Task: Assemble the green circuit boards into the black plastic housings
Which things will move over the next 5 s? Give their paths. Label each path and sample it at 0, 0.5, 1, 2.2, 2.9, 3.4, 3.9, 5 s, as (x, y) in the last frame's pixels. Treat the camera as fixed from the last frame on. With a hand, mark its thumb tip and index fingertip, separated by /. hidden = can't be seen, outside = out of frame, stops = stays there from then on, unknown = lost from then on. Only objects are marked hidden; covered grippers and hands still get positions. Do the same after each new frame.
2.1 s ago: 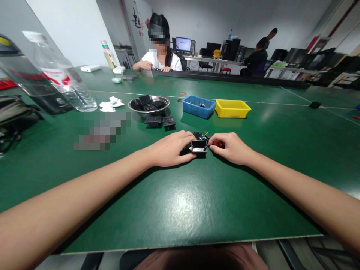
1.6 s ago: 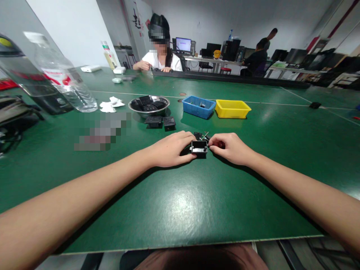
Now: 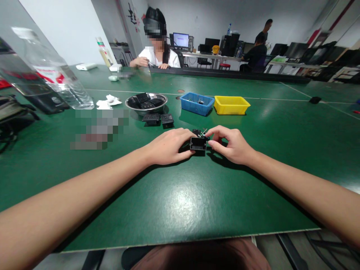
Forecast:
right hand: (209, 144)/(206, 140) (207, 146)/(205, 143) (207, 147)/(204, 143) (207, 149)/(204, 145) stops

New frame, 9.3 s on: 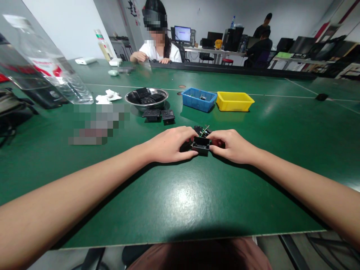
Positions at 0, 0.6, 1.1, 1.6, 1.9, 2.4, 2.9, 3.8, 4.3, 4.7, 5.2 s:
green circuit board: (206, 130) (206, 130) (206, 130) (206, 130) (206, 130) (206, 130) (206, 130) (206, 130) (206, 130) (206, 133) (215, 138)
right hand: (210, 148)/(206, 147) (210, 148)/(207, 147) (210, 148)/(207, 147) (210, 148)/(207, 147) (210, 148)/(207, 147) (210, 148)/(207, 147) (210, 148)/(206, 146) (210, 148)/(206, 147) (208, 148)/(204, 144) (209, 143)/(202, 128) (212, 141)/(209, 139)

